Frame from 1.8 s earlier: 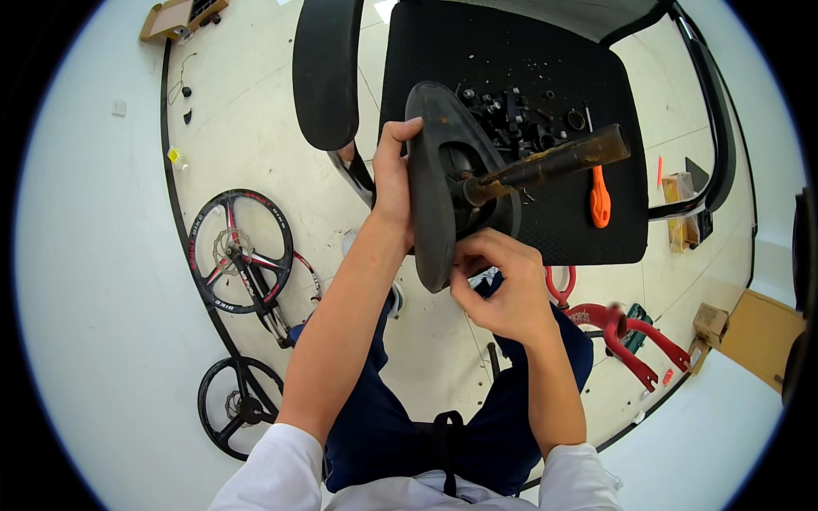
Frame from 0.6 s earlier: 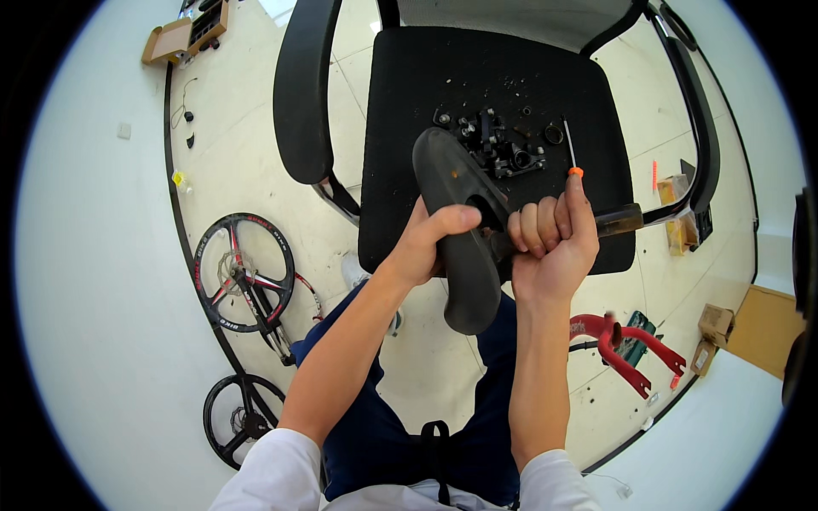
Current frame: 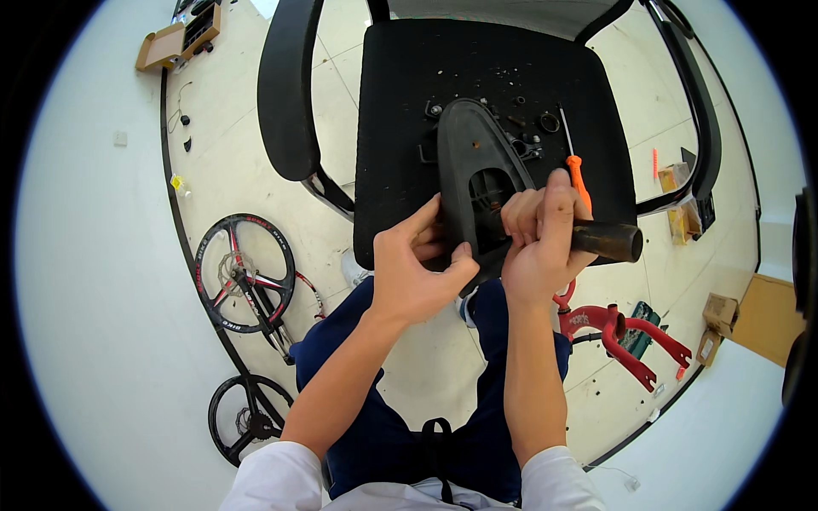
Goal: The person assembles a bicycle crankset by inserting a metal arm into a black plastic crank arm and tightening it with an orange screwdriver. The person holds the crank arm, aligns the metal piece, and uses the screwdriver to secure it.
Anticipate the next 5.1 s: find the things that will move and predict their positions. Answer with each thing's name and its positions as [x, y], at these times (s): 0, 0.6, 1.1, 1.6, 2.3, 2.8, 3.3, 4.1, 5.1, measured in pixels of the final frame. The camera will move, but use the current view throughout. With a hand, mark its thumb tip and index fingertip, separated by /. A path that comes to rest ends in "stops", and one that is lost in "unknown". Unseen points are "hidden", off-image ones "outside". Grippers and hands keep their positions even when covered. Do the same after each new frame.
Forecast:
black bicycle saddle with rusty seat post: [486, 198] [464, 207] [465, 208] [462, 215] [452, 221] [448, 220] [452, 222] [429, 249] [459, 238]
black plastic saddle cover with cutout: [486, 179] [463, 191] [463, 194] [461, 199] [450, 205] [446, 204] [448, 206] [420, 237] [455, 224]
left hand: [466, 248]/[451, 196] [452, 251]/[434, 246] [447, 245]/[424, 249] [459, 268]/[442, 232] [433, 263]/[412, 236] [427, 259]/[408, 233] [437, 258]/[425, 239] [348, 193]/[413, 171] [428, 178]/[437, 178]
right hand: [561, 177]/[539, 227] [494, 192]/[485, 230] [501, 173]/[491, 222] [513, 151]/[503, 203] [485, 145]/[479, 202] [473, 143]/[471, 194] [481, 143]/[482, 196] [495, 216]/[494, 271] [555, 227]/[520, 164]

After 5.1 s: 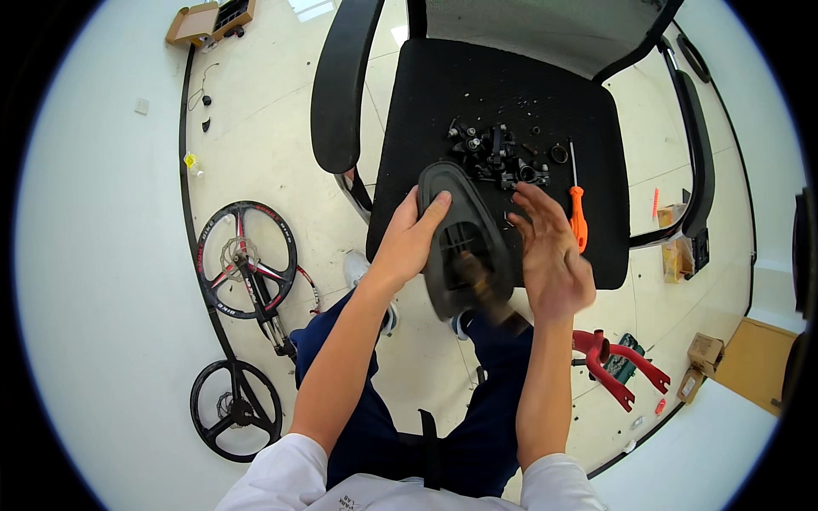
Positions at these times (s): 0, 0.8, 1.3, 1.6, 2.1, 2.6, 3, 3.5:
black bicycle saddle with rusty seat post: [465, 249] [453, 262] [448, 263] [444, 259] [437, 267] [429, 264] [432, 259] [494, 251]
black plastic saddle cover with cutout: [463, 236] [464, 241] [461, 246] [453, 245] [434, 252] [425, 342] [329, 396] [472, 166]
left hand: [444, 191]/[451, 193] [462, 201]/[448, 206] [461, 208]/[449, 208] [453, 204]/[444, 205] [435, 209]/[440, 198] [368, 324]/[381, 327] [236, 342]/[255, 343] [472, 80]/[475, 75]
right hand: [554, 245]/[528, 189] [493, 231]/[492, 215] [483, 242]/[486, 213] [475, 239]/[477, 209] [460, 239]/[462, 217] [453, 237]/[460, 212] [462, 229]/[467, 205] [549, 216]/[548, 205]

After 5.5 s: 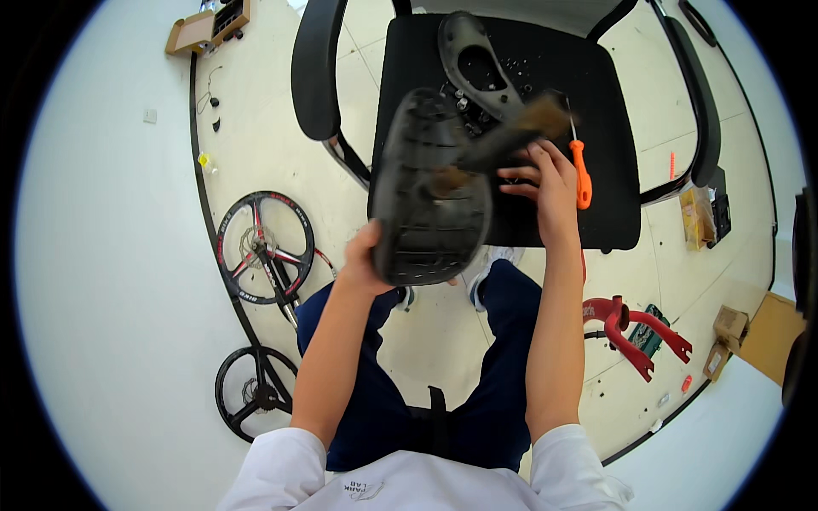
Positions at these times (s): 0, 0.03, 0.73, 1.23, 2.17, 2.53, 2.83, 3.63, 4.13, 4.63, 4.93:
black bicycle saddle with rusty seat post: [432, 189] [426, 181] [422, 191] [412, 189] [418, 181] [414, 179] [423, 152] [434, 142] [393, 202] [354, 445] outside
black plastic saddle cover with cutout: [479, 66] [479, 66] [479, 66] [479, 66] [645, 114] [700, 195] [690, 269] [624, 174] [618, 190] stops
left hand: [365, 219]/[439, 202] [354, 213]/[432, 196] [379, 212]/[433, 198] [389, 214]/[408, 215] [367, 190]/[422, 188] [353, 207]/[396, 198] [362, 172]/[388, 172] [406, 191]/[387, 149] [329, 181]/[351, 139] [218, 469]/[205, 419] unknown
right hand: [526, 144]/[518, 138] [530, 145]/[524, 140] [522, 177]/[527, 176] [510, 134]/[520, 99] [696, 195]/[690, 191] [700, 280]/[697, 275] [692, 319]/[690, 312] [608, 197]/[600, 196] [472, 247]/[487, 226] [374, 425]/[401, 426] outside

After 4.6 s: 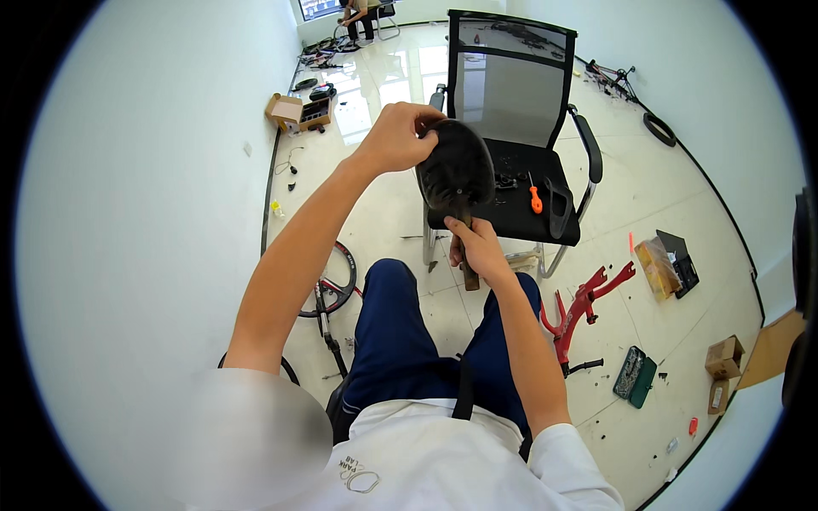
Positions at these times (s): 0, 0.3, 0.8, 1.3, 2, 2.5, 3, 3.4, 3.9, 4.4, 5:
black bicycle saddle with rusty seat post: [455, 170] [436, 177] [373, 202] [371, 277] [356, 291] [350, 290] [386, 224] [423, 216] [461, 247] [459, 209] [460, 207]
left hand: [432, 134]/[441, 123] [399, 134]/[401, 95] [330, 161]/[385, 151] [285, 260]/[396, 178] [247, 214]/[422, 222] [276, 194]/[416, 237] [272, 219]/[359, 224] [320, 210]/[386, 209] [440, 245]/[441, 232] [444, 194]/[459, 199] [449, 190]/[467, 198]
right hand: [446, 218]/[455, 240] [430, 230]/[443, 258] [444, 220]/[423, 266] [407, 211]/[410, 160] [357, 194]/[374, 163] [369, 188]/[383, 177] [455, 174]/[451, 183] [491, 181]/[487, 192] [501, 271]/[495, 276] [562, 224]/[552, 208] [570, 217]/[551, 197]

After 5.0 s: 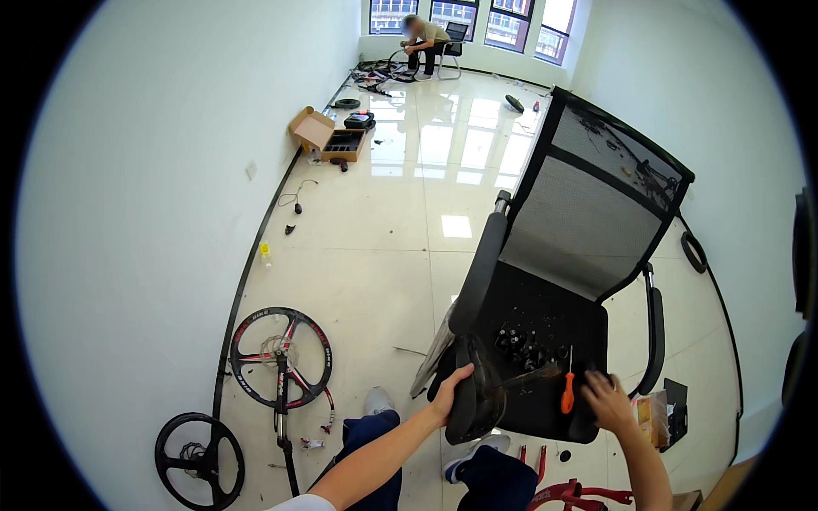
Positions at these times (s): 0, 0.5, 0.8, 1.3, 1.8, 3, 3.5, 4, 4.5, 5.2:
black bicycle saddle with rusty seat post: [477, 390] [471, 394] [474, 394] [489, 409] [463, 398] [478, 417] [484, 403] [487, 388] [486, 373] [493, 372]
black plastic saddle cover with cutout: [588, 399] [577, 424] [550, 432] [509, 393] [479, 385] [496, 407] [486, 398] [490, 382] [488, 368] [493, 366]
small metal screw: hidden hidden hidden hidden hidden hidden hidden [530, 391] [528, 391] [488, 398]
left hand: [471, 365]/[490, 377] [477, 380]/[484, 378] [484, 394]/[488, 377] [504, 416]/[496, 382] [475, 399]/[486, 385] [484, 418]/[490, 402] [468, 390]/[475, 379] [473, 387]/[465, 366] [478, 364]/[465, 353] [478, 360]/[470, 354]
right hand: [596, 413]/[586, 387] [614, 371]/[590, 385] [575, 379]/[565, 394] [497, 395]/[528, 379] [467, 387]/[468, 368] [507, 401]/[506, 397] [503, 415]/[502, 406] [501, 400]/[507, 393] [530, 394]/[533, 388] [490, 400]/[488, 400]

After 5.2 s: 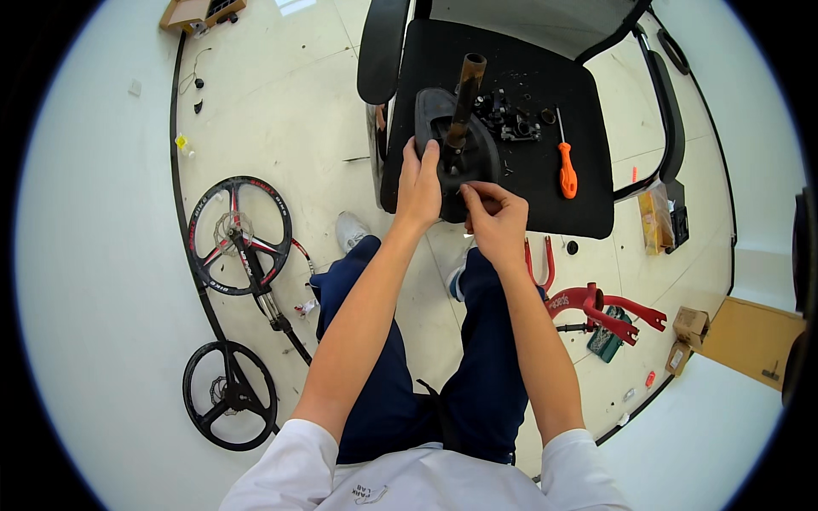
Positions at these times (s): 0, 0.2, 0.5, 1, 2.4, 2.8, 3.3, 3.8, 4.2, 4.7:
small metal screw: hidden hidden hidden hidden hidden hidden [509, 171] [510, 173] [498, 192] [485, 183]
left hand: [430, 140]/[421, 137] [429, 141]/[425, 136] [430, 143]/[423, 138] [429, 146]/[421, 140] [436, 149]/[419, 142] [443, 178]/[415, 152] [437, 202]/[417, 161] [442, 195]/[414, 159] [448, 194]/[418, 158] [456, 194]/[424, 154]
right hand: [464, 192]/[463, 192] [451, 194]/[452, 189] [450, 201]/[450, 194] [454, 205]/[452, 200] [458, 207]/[451, 190] [452, 205]/[448, 186] [511, 179]/[514, 173] [511, 182]/[515, 179] [505, 193]/[508, 187] [490, 191]/[493, 187]

